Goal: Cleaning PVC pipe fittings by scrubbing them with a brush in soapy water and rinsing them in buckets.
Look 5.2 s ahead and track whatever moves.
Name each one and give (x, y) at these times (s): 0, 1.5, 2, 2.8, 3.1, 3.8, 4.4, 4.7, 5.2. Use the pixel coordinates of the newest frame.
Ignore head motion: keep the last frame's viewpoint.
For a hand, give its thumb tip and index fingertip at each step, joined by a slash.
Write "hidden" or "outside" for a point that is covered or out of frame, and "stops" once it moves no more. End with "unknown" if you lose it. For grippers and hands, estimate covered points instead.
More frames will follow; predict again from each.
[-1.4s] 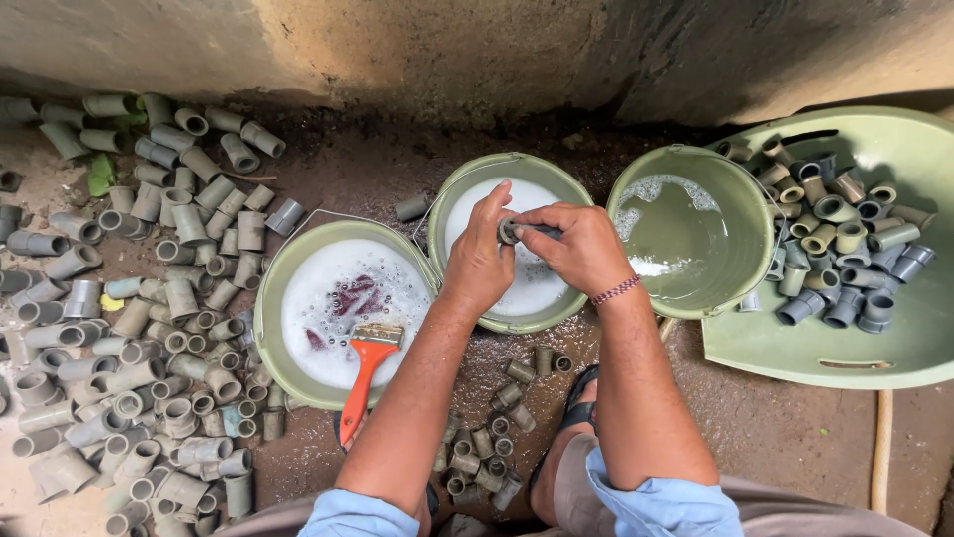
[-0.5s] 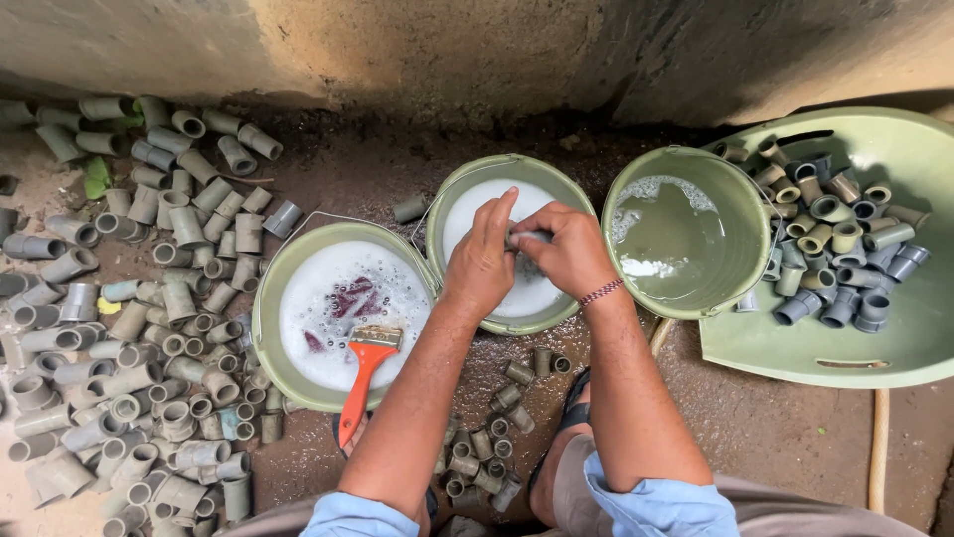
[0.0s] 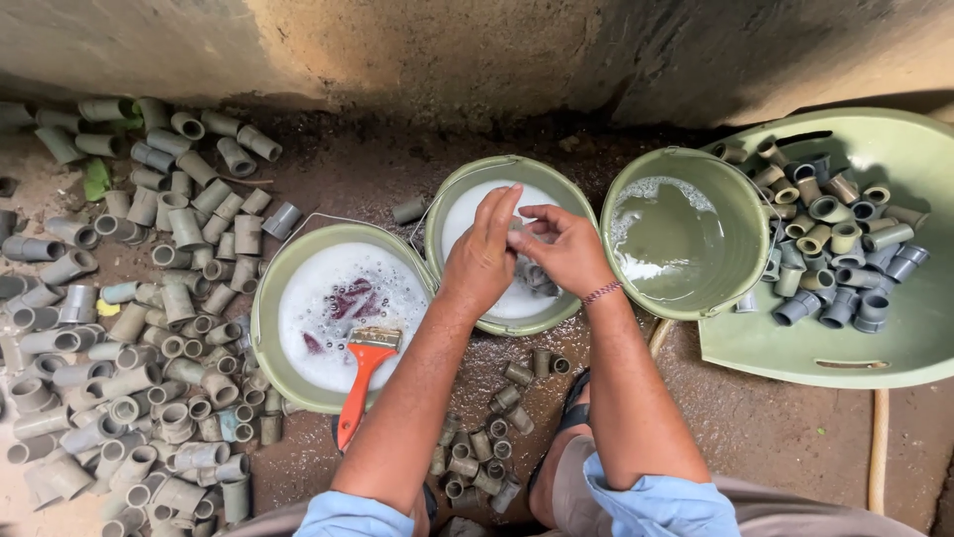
grey PVC pipe fitting: (516, 228) (526, 240) (518, 226) hidden hidden (517, 249) (539, 228) (522, 245) (530, 241)
grey cleaning cloth: (534, 272) (471, 235) (541, 236) (542, 261) (541, 246) (498, 246) (533, 265) (501, 244) (504, 236)
left hand: (504, 245)/(517, 188) (383, 177)/(390, 189) (516, 242)/(512, 242) (540, 297)/(528, 301) (482, 222)/(488, 221) (491, 232)/(495, 236) (499, 240)/(504, 248) (482, 220)/(493, 230) (482, 224)/(494, 232)
right hand: (510, 240)/(520, 215) (531, 265)/(531, 228) (550, 204)/(551, 224) (556, 208)/(539, 220) (544, 213)/(529, 227) (500, 259)/(504, 236) (524, 223)/(522, 206) (507, 250)/(505, 233) (516, 244)/(512, 228)

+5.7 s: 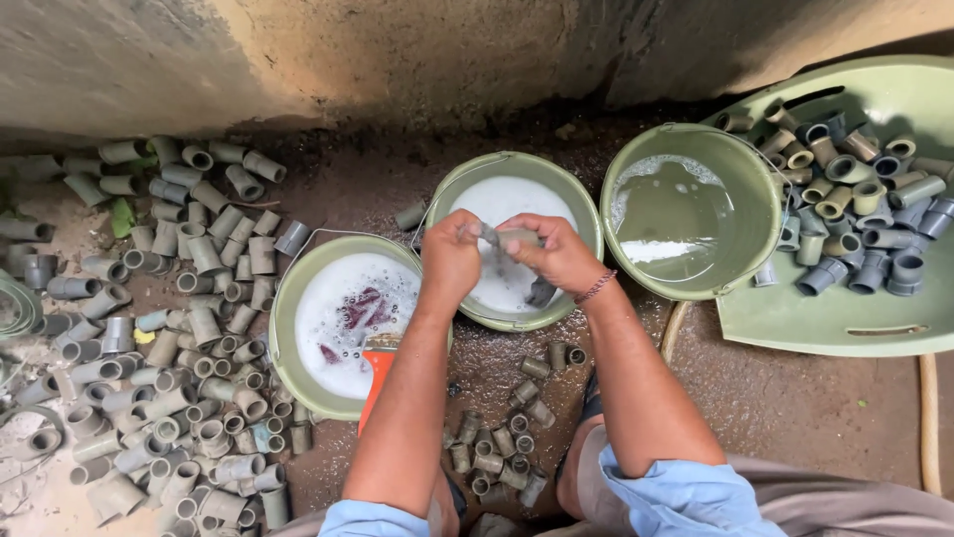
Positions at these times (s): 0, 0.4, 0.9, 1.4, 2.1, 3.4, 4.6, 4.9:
grey PVC pipe fitting: (517, 240) (517, 246) (517, 243) (515, 243) (531, 225) (529, 221) (474, 232) (467, 232)
grey cleaning cloth: (490, 237) (492, 241) (494, 241) (493, 239) (530, 262) (533, 261) (504, 240) (497, 245)
left hand: (472, 224)/(488, 233) (476, 226)/(488, 231) (473, 220)/(482, 227) (480, 223)/(492, 229) (485, 238)/(495, 242) (501, 241)/(511, 248) (457, 214)/(463, 221) (459, 211)/(463, 223)
right hand: (500, 243)/(495, 228) (501, 250)/(499, 236) (504, 245)/(499, 230) (496, 244)/(494, 227) (523, 217)/(516, 204) (543, 209)/(529, 208) (490, 247)/(487, 247) (494, 250)/(485, 256)

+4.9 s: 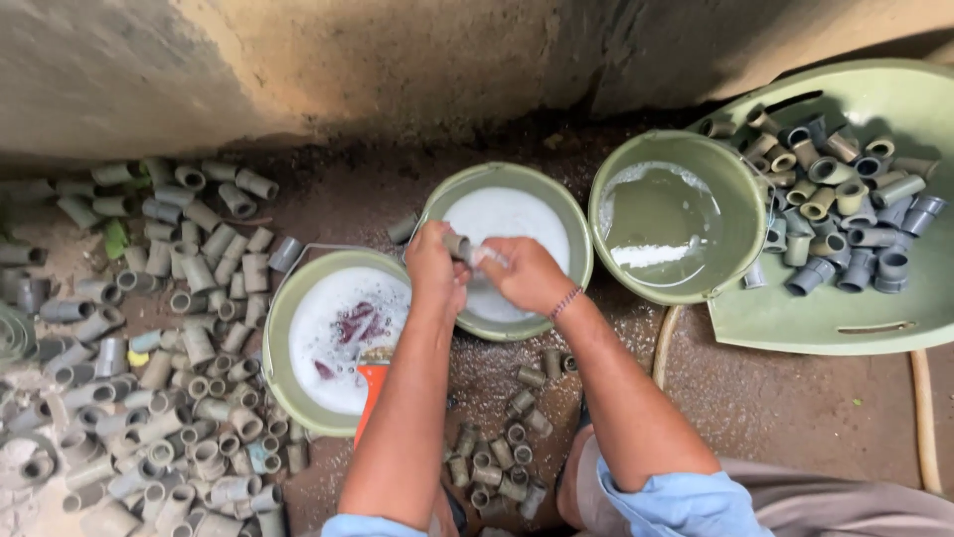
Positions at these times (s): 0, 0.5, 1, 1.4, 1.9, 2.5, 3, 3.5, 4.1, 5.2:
grey PVC pipe fitting: (455, 245) (451, 250) (456, 247) (453, 241) (451, 237) (463, 249) (456, 250) (455, 245) (452, 237) (509, 235)
grey cleaning cloth: (484, 257) (473, 267) (474, 268) (468, 255) (470, 252) (473, 263) (461, 264) (466, 263) (465, 255) (475, 235)
left hand: (446, 224)/(450, 236) (441, 230)/(448, 239) (444, 229)/(448, 238) (443, 222)/(449, 235) (441, 219)/(446, 235) (450, 233)/(454, 244) (443, 233)/(446, 243) (437, 235)/(443, 245) (434, 226)/(440, 238) (472, 230)/(477, 236)
right hand: (482, 262)/(473, 268) (474, 272)/(470, 281) (474, 273)/(472, 283) (481, 261)/(478, 278) (484, 259)/(477, 276) (481, 268)/(477, 279) (471, 262)/(472, 280) (475, 265)/(471, 288) (477, 256)/(471, 287) (507, 249)/(510, 224)

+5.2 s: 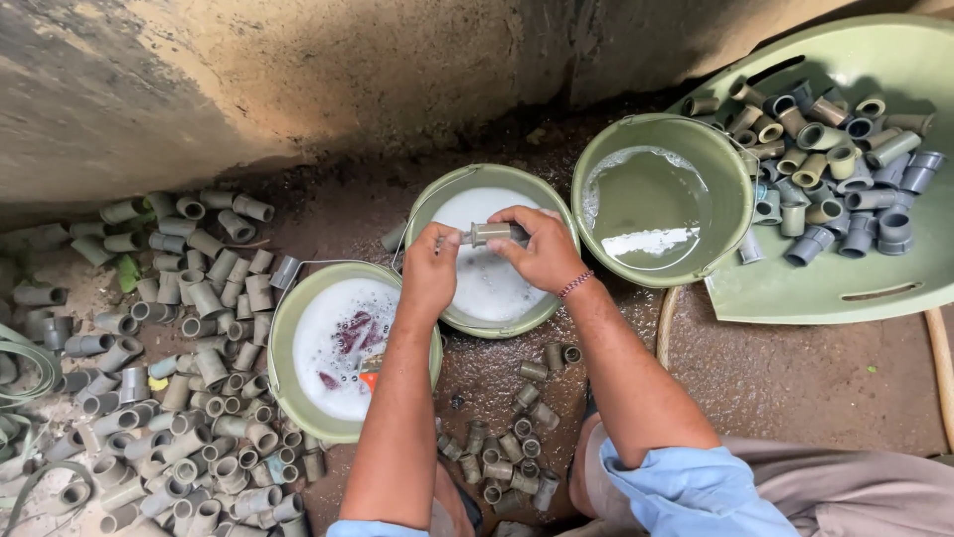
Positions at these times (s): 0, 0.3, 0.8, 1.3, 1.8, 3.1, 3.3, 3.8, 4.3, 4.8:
grey PVC pipe fitting: (490, 234) (500, 238) (507, 238) (528, 215) (508, 223) (617, 201) (616, 203) (615, 213) (613, 206) (621, 203)
grey cleaning cloth: (462, 237) (451, 239) (458, 257) (453, 258) (452, 229) (469, 228) stops
left hand: (454, 233)/(461, 238) (402, 230)/(423, 235) (371, 228)/(394, 238) (366, 220)/(389, 237) (455, 251)/(434, 193) (607, 182)/(609, 182) (603, 188)/(607, 192) (612, 197)/(591, 191) (607, 222)/(619, 185) (614, 221)/(630, 168)
right hand: (490, 248)/(491, 223) (497, 250)/(498, 225) (507, 248)/(506, 225) (536, 230)/(535, 208) (518, 225)/(496, 208) (693, 151)/(666, 179) (692, 155)/(701, 172) (695, 158)/(667, 179) (690, 150)/(682, 178) (705, 156)/(668, 172)

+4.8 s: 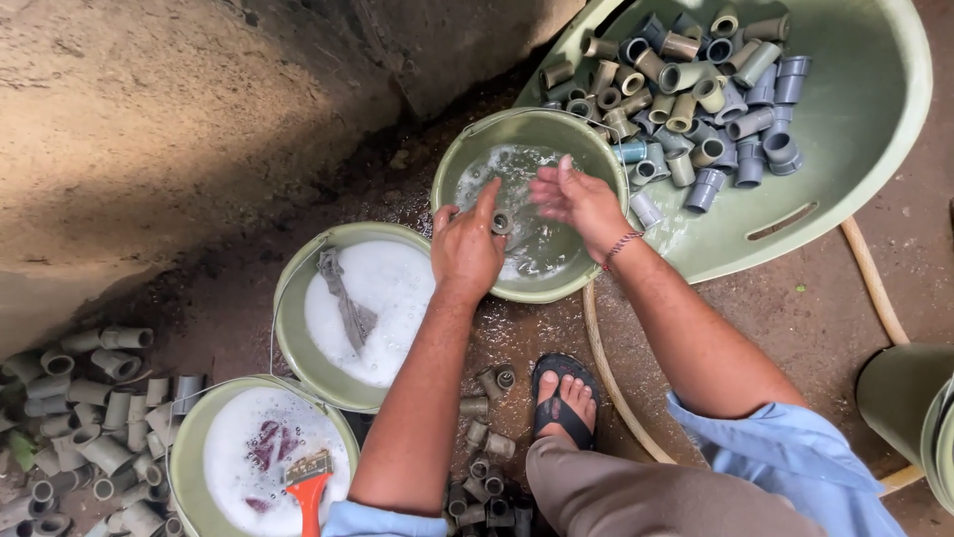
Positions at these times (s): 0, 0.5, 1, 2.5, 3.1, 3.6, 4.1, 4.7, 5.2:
left hand: (500, 244)/(495, 186) (495, 244)/(497, 187) (508, 235)/(500, 203) (493, 242)/(493, 228) (497, 243)/(492, 218) (494, 243)/(497, 217) (492, 245)/(491, 219) (492, 239)/(507, 219) (513, 226)/(498, 222)
right hand: (563, 154)/(540, 172) (556, 161)/(543, 173) (530, 225)/(521, 211) (542, 166)/(544, 172) (545, 165)/(538, 166) (554, 162)/(541, 165) (560, 157)/(524, 183) (528, 211)/(523, 193) (548, 220)/(549, 213)

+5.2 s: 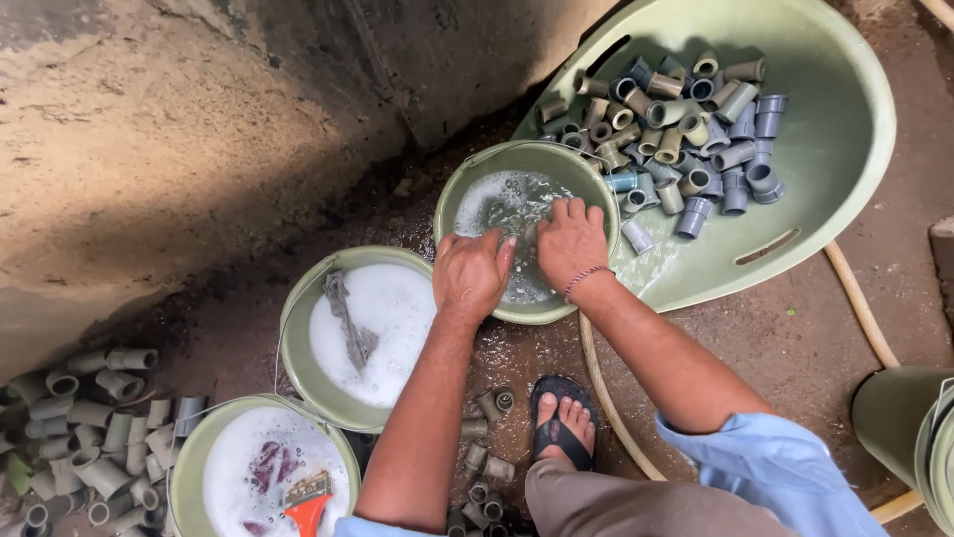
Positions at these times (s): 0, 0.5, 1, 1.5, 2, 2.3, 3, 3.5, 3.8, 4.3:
grey PVC pipe fitting: (507, 235) (514, 223) (521, 209) (521, 241) (500, 244) (489, 243) (490, 242) (490, 239) (493, 241) (512, 237)
left hand: (513, 244)/(499, 240) (481, 255)/(485, 229) (472, 253)/(481, 230) (474, 251)/(481, 231) (508, 249)/(498, 230) (500, 243)/(486, 226) (499, 242)/(487, 228) (499, 243)/(485, 227) (504, 246)/(487, 227) (516, 252)/(499, 221)
right hand: (547, 239)/(547, 233) (539, 230)/(529, 216) (503, 236)/(506, 194) (521, 256)/(521, 225) (518, 264)/(510, 217) (516, 217)/(546, 228) (495, 199)/(530, 210) (501, 209)/(507, 186) (531, 264)/(522, 232) (525, 251)/(514, 222)

